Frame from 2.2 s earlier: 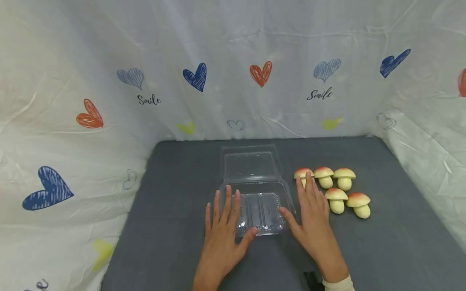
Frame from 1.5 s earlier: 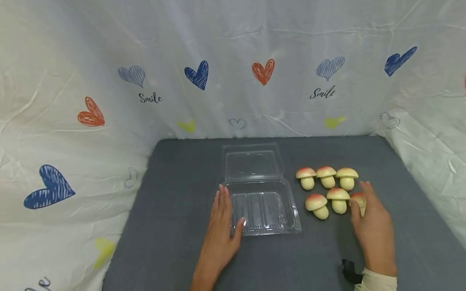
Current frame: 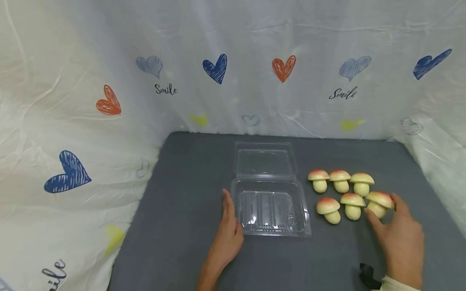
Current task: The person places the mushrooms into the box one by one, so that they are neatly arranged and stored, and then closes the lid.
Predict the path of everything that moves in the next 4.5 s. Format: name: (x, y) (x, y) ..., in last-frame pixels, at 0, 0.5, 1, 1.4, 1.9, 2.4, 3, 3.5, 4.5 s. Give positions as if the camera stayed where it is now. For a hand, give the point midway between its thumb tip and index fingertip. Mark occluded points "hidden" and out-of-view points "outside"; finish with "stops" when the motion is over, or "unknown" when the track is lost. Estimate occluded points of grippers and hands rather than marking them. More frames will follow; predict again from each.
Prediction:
red-capped yellow mushroom: (379, 204) (336, 190) (294, 191) (274, 192) (259, 194) (252, 195) stops
right hand: (381, 202) (337, 192) (294, 193) (273, 194) (258, 195) (251, 196) (248, 195) (247, 194) (284, 181)

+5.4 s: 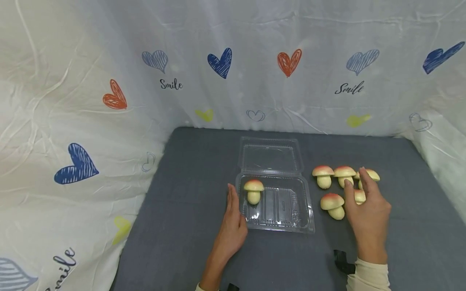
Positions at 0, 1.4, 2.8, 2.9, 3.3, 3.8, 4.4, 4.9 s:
red-capped yellow mushroom: (359, 197) (359, 197) (356, 191) (355, 190) (343, 186) (320, 184) (297, 186) (285, 188)
right hand: (352, 176) (358, 197) (359, 191) (358, 191) (344, 187) (321, 186) (298, 187) (285, 190)

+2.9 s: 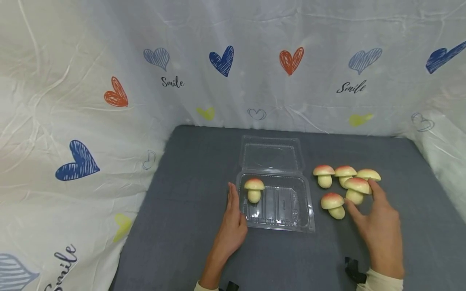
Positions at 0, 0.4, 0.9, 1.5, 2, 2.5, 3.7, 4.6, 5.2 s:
red-capped yellow mushroom: (356, 190) (344, 186) (321, 183) (298, 185) (286, 187) (280, 189) (274, 190) stops
right hand: (359, 190) (345, 187) (322, 185) (299, 186) (286, 189) (279, 191) (273, 192) stops

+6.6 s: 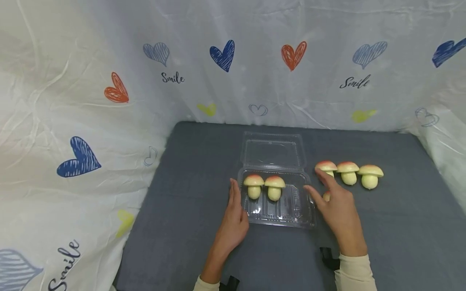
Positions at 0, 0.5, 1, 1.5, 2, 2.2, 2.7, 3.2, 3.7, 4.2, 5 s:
red-capped yellow mushroom: (328, 196) (328, 196) (328, 196) (328, 196) (337, 200) (335, 199) (333, 198) (330, 192) (323, 188) (314, 187) (301, 187)
right hand: (310, 179) (335, 188) (345, 199) (340, 203) (337, 200) (336, 200) (333, 199) (332, 193) (324, 190) (315, 189) (302, 189)

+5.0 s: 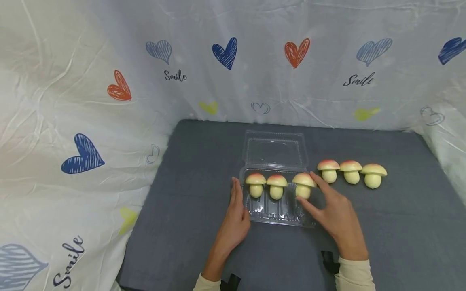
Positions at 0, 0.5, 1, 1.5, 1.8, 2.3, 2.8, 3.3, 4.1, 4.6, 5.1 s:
red-capped yellow mushroom: (304, 185) (298, 185) (296, 185) stops
right hand: (304, 188) (299, 187) (296, 187) (293, 186) (291, 185) (291, 187) (290, 187) (289, 187) (291, 186) (301, 181) (315, 179)

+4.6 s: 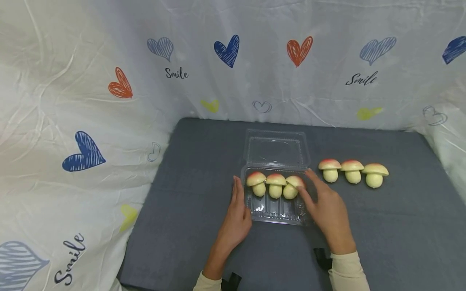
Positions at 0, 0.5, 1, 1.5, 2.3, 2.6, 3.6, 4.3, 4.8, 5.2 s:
red-capped yellow mushroom: (375, 175) (375, 175) (375, 175) (375, 175) (375, 175) (375, 175) (375, 174) (378, 172) (374, 170) (364, 170)
right hand: (302, 180) (316, 178) (339, 175) (360, 173) (377, 173) (377, 174) (376, 172) (380, 172) (376, 170) (366, 171)

